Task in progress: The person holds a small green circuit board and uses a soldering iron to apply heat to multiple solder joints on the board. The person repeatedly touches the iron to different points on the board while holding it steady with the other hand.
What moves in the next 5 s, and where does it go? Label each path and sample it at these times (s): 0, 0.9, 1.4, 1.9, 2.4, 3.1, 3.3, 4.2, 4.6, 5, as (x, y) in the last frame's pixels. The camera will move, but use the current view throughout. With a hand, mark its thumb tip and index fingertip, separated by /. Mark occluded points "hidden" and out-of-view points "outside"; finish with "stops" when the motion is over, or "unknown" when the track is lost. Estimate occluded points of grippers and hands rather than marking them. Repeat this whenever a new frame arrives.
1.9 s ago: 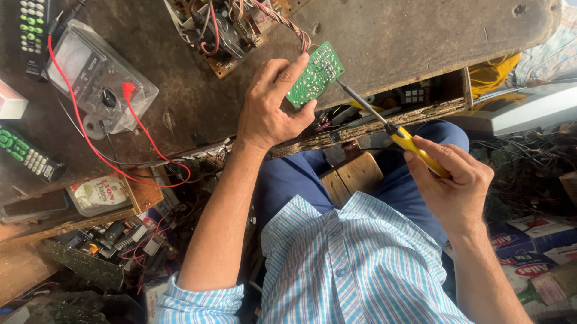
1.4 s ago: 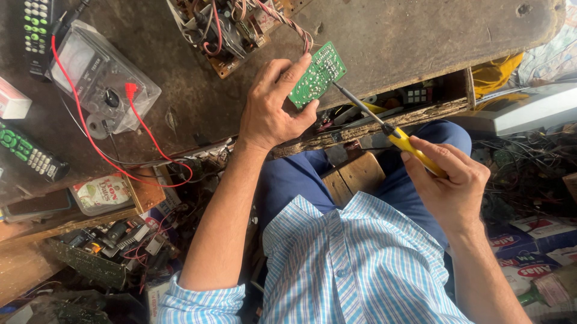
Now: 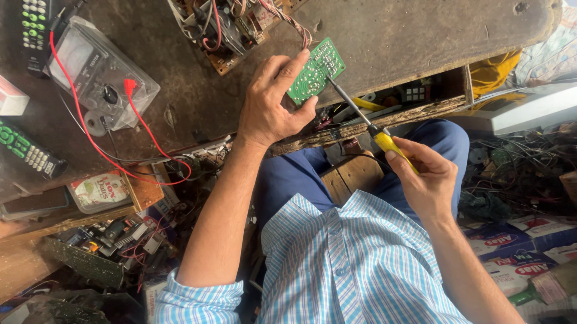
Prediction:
yellow-handled soldering iron: (380, 137) (394, 133) (384, 134) (382, 134) (383, 135) (386, 138) (381, 138) (379, 136) (380, 136) (412, 123)
right hand: (392, 155)/(395, 141) (405, 154)/(412, 138) (396, 153)/(400, 138) (395, 153)/(399, 139) (394, 152)/(398, 139) (399, 159)/(405, 144) (394, 158)/(400, 143) (390, 156)/(396, 141) (393, 156)/(399, 141) (421, 146)/(429, 131)

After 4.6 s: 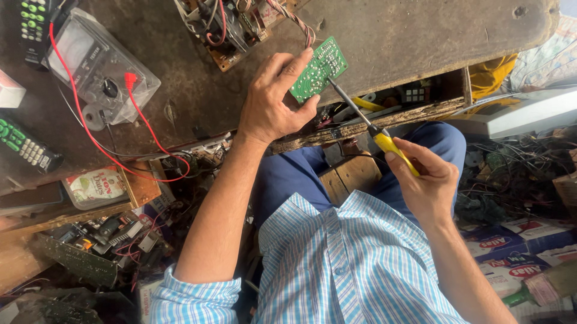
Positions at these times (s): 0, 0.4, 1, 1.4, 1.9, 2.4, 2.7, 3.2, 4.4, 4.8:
yellow-handled soldering iron: (380, 137) (412, 124) (383, 127) (380, 127) (380, 127) (388, 122) (389, 124) (377, 127) (400, 128) (384, 128)
right hand: (392, 157)/(398, 142) (420, 147)/(429, 132) (395, 147)/(402, 132) (391, 146)/(396, 131) (391, 145)/(396, 130) (398, 143)/(404, 127) (400, 144)/(407, 129) (389, 148)/(394, 133) (411, 149)/(420, 132) (394, 149)/(402, 131)

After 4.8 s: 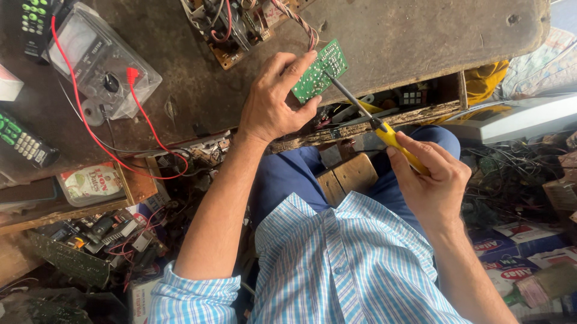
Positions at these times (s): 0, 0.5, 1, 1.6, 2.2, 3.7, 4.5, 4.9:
yellow-handled soldering iron: (382, 129) (382, 129) (381, 129) (386, 126) (378, 130) outside (506, 1) outside
right hand: (392, 149)/(400, 131) (392, 149)/(399, 132) (391, 150)/(398, 132) (396, 145)/(404, 130) (389, 149)/(395, 133) (542, 38)/(565, 6) (532, 11)/(538, 1) (516, 3)/outside

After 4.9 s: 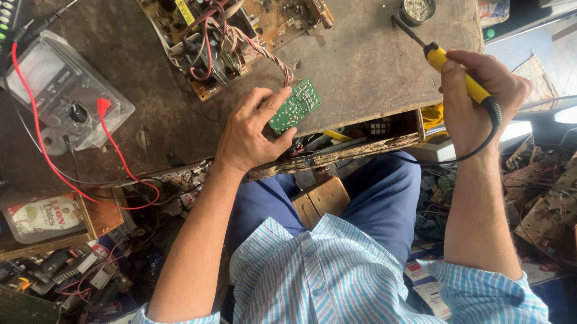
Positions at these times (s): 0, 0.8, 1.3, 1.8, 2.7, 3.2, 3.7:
yellow-handled soldering iron: (436, 57) (431, 48) (373, 164) (356, 160) (440, 71) (432, 45) (438, 47)
right hand: (456, 63)/(450, 58) (453, 56)/(447, 46) (387, 178)/(396, 166) (366, 176)/(374, 163) (455, 92)/(457, 84) (452, 55)/(446, 47) (460, 60)/(452, 51)

